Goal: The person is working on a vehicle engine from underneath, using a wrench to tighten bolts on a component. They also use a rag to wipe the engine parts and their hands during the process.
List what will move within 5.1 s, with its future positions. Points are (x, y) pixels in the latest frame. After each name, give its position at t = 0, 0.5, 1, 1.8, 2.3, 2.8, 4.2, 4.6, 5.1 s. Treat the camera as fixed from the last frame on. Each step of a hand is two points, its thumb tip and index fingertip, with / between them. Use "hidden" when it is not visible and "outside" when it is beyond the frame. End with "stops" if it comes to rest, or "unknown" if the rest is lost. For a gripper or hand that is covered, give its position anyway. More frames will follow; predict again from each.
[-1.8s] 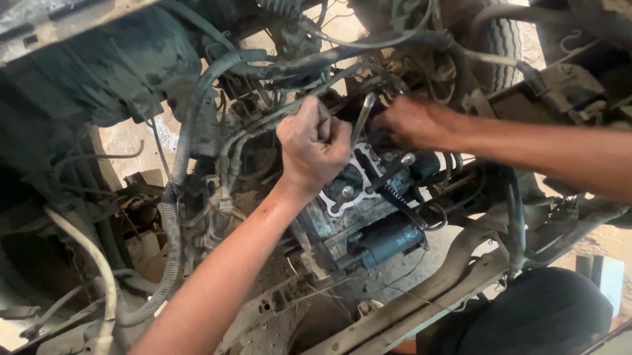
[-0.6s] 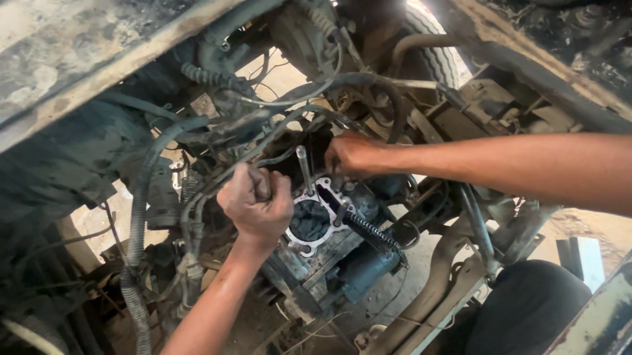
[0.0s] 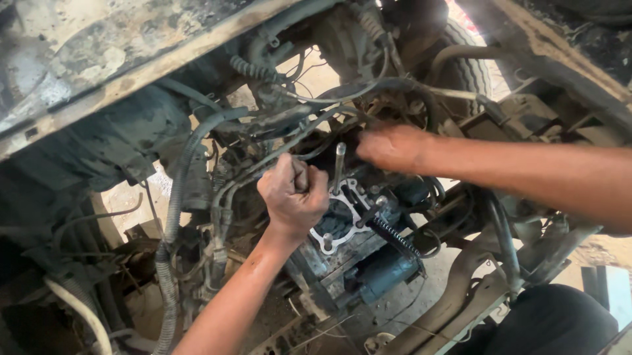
dark greasy rag: (352, 146) (354, 152) (357, 150) (356, 138) (414, 106) (440, 100) (423, 111) (422, 123) (422, 129)
right hand: (376, 160)/(370, 156) (373, 168)/(356, 165) (388, 165)/(391, 166) (378, 152)/(378, 153) (425, 118)/(429, 122) (452, 104)/(453, 104) (430, 139)/(440, 143) (432, 142)/(443, 145) (433, 148)/(434, 147)

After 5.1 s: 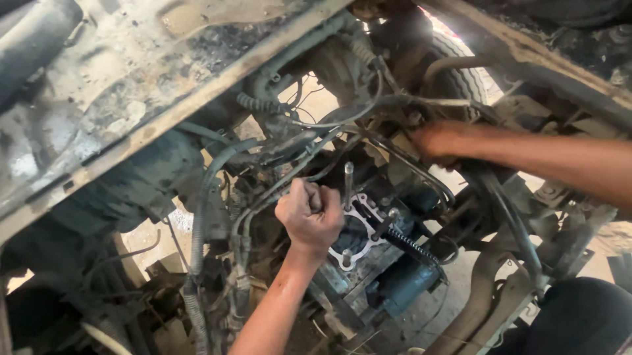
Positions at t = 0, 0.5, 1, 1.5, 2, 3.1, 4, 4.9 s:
dark greasy rag: (413, 140) (412, 147) (383, 151) (363, 170) (356, 173) (358, 172) (361, 173) (366, 172)
right hand: (426, 157)/(426, 156) (425, 151)/(424, 154) (398, 163)/(394, 157) (380, 179)/(384, 176) (376, 185)/(382, 183) (376, 184)/(380, 181) (382, 188)/(383, 186) (390, 183)/(389, 182)

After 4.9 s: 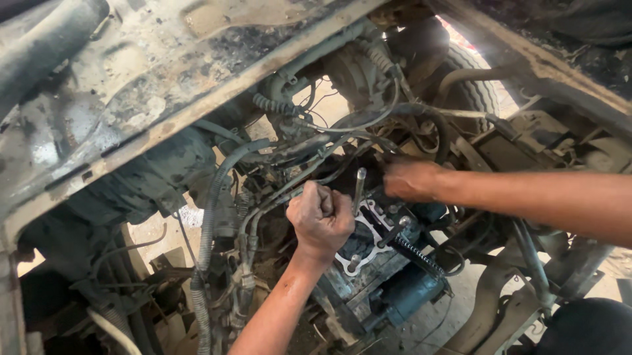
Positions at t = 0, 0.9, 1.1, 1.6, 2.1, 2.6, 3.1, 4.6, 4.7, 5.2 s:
dark greasy rag: (375, 178) (366, 175) (365, 174) (365, 175) (362, 173) (363, 174) (366, 173) (363, 174) (361, 168) (364, 177)
right hand: (399, 190)/(398, 189) (390, 187)/(392, 185) (389, 187)/(390, 187) (389, 186)/(392, 185) (380, 184)/(387, 184) (379, 183)/(384, 182) (383, 186)/(386, 188) (389, 190)/(388, 190) (385, 185)/(384, 183) (384, 193)/(389, 190)

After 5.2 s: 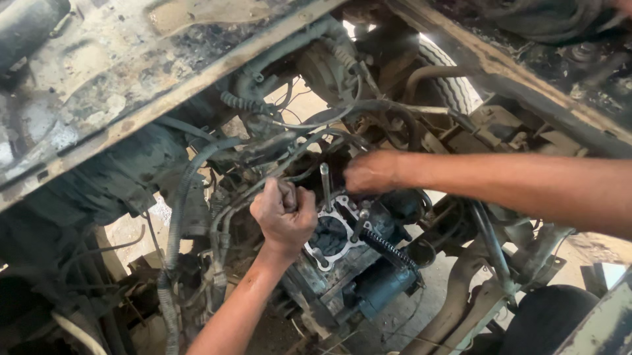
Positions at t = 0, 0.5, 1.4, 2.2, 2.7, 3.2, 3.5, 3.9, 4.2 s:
dark greasy rag: (338, 173) (347, 173) (325, 180) (336, 179) (337, 182) (337, 182) (348, 184) (350, 176) (347, 175)
left hand: (300, 185)/(287, 201) (302, 187)/(289, 205) (328, 193)/(337, 169) (339, 182)/(343, 178) (317, 162)/(333, 168) (310, 168)/(295, 180) (290, 166)/(288, 150) (268, 79)/(225, 22) (221, 120)/(190, 41)
right hand: (358, 188)/(363, 185) (370, 191)/(374, 188) (371, 156)/(367, 148) (371, 172)/(367, 181) (358, 185)/(357, 192) (352, 189)/(353, 201) (358, 195)/(354, 195) (351, 188)/(347, 179) (342, 184)/(343, 174)

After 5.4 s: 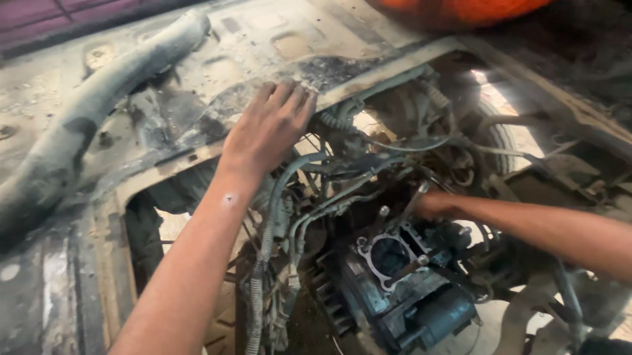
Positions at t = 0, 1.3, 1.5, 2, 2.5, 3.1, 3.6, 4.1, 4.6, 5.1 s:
dark greasy rag: (403, 201) (409, 195) (414, 205) hidden hidden hidden hidden (406, 188) (412, 195) (402, 161)
left hand: (290, 117)/(310, 86) (377, 177)/(409, 153) (407, 165)/(405, 148) (427, 176)/(418, 161) (428, 181)/(415, 171) (430, 181)/(417, 168) (397, 170)/(407, 157) (399, 175)/(417, 155) (393, 176)/(416, 157) (388, 169)/(407, 155)
right hand: (417, 213)/(414, 212) (398, 206)/(396, 202) (398, 210)/(392, 204) (411, 214)/(400, 196) (425, 198)/(421, 196) (427, 198)/(423, 200) (422, 189)/(418, 185) (408, 197)/(410, 198) (417, 202)/(419, 201) (409, 167)/(405, 161)

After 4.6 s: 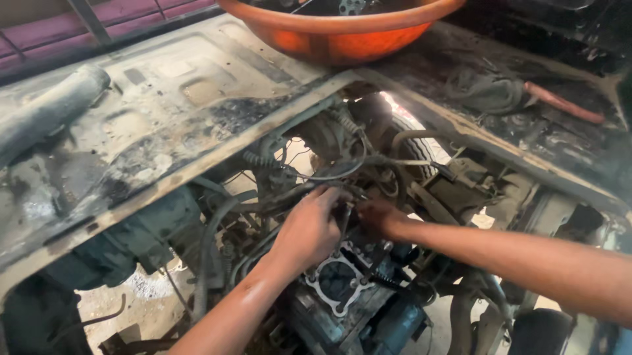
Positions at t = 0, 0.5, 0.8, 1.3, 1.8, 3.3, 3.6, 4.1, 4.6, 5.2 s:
dark greasy rag: (357, 217) (342, 188) (338, 185) (339, 196) (342, 200) (346, 211) (348, 217) stops
left hand: (329, 216)/(347, 194) (324, 209)/(339, 192) (326, 209)/(339, 195) (324, 210)/(338, 197) (329, 214)/(347, 197) (341, 215)/(353, 201) (342, 220)/(354, 202) (338, 221)/(354, 204) (338, 226)/(352, 205) (336, 221)/(350, 204)
right hand: (363, 224)/(365, 222) (349, 192)/(345, 187) (342, 198)/(344, 197) (344, 209)/(346, 210) (345, 207)/(345, 206) (342, 218)/(341, 213) (352, 224)/(351, 221) (351, 217)/(351, 215) (344, 220)/(341, 217) (351, 217)/(350, 215)

